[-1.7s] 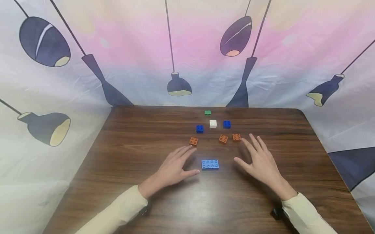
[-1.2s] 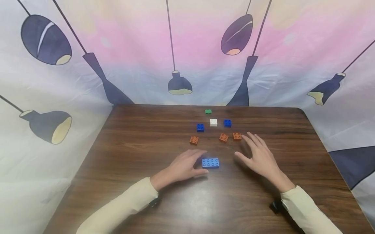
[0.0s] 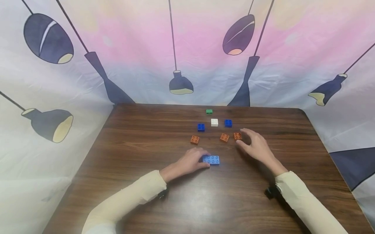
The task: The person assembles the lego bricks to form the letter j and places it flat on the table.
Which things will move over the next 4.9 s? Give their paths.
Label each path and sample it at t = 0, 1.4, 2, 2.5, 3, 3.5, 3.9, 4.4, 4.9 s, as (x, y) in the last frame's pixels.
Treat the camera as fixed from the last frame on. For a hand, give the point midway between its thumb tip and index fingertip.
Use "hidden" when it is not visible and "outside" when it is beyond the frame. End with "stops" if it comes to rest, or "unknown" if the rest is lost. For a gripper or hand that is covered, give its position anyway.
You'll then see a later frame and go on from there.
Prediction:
orange 2x2 lego brick: (238, 136) (238, 136) (238, 135) (234, 138) (227, 142) (223, 148) (221, 150) stops
left hand: (206, 161) (206, 153) stops
right hand: (235, 135) (234, 136) (234, 135) (229, 137) (222, 142) (218, 148) (216, 150) stops

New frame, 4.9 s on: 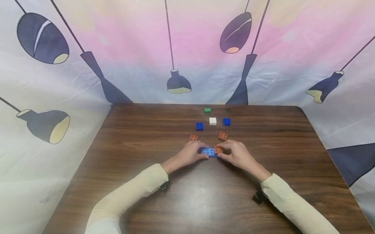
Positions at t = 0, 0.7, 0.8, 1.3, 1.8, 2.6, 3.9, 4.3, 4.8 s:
orange 2x2 lego brick: (193, 138) (193, 138) (193, 138) (193, 138) (193, 138) (193, 138) (193, 139) (194, 139) (197, 145)
left hand: (205, 153) (205, 153) (205, 153) (205, 153) (205, 153) (195, 142) (191, 140) (192, 140) (196, 148)

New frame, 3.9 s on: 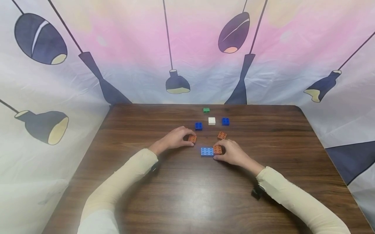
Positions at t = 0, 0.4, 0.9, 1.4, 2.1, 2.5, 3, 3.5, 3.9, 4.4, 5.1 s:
orange 2x2 lego brick: (192, 138) (193, 139) (196, 145) (200, 149) (201, 150) (201, 150) (201, 150) (200, 150) (202, 150) hidden hidden
left hand: (190, 140) (192, 140) (195, 147) (198, 151) (199, 152) (199, 152) (199, 152) (199, 152) (204, 151) (211, 152) (211, 153)
right hand: (210, 153) (210, 153) (209, 152) (210, 153) (210, 153) (209, 153) (209, 153) (209, 153) (209, 152) (221, 147) (218, 135)

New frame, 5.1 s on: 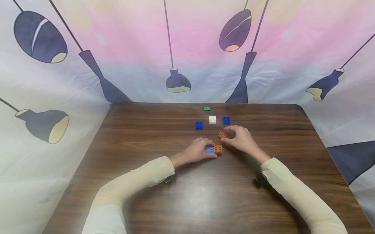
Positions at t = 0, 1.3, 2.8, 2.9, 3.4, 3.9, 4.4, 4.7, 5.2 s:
orange 2x2 lego brick: (223, 134) (224, 134) (220, 143) (220, 144) stops
right hand: (218, 134) (219, 134) (215, 144) (214, 145) (213, 147) stops

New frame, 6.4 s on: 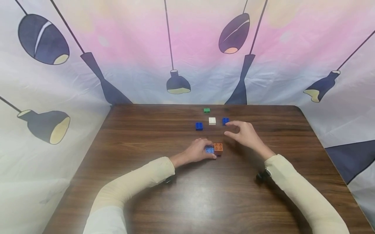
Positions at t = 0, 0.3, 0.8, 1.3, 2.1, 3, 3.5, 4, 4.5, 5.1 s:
dark blue 2x2 lego brick: (226, 121) (226, 121) (226, 121) (226, 121) (226, 120) (222, 127) (221, 135) (220, 140) (219, 143) (219, 144)
right hand: (221, 128) (222, 124) (222, 121) (221, 121) (221, 121) (217, 127) (216, 135) (215, 141) (214, 144) (213, 145)

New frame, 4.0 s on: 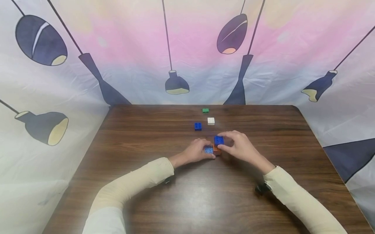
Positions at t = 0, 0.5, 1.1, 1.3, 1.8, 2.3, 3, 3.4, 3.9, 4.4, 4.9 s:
right hand: (214, 141) (213, 144) (212, 146) (212, 146) (212, 147) (212, 147) (212, 146) (214, 140) (213, 130) (211, 121) (208, 119)

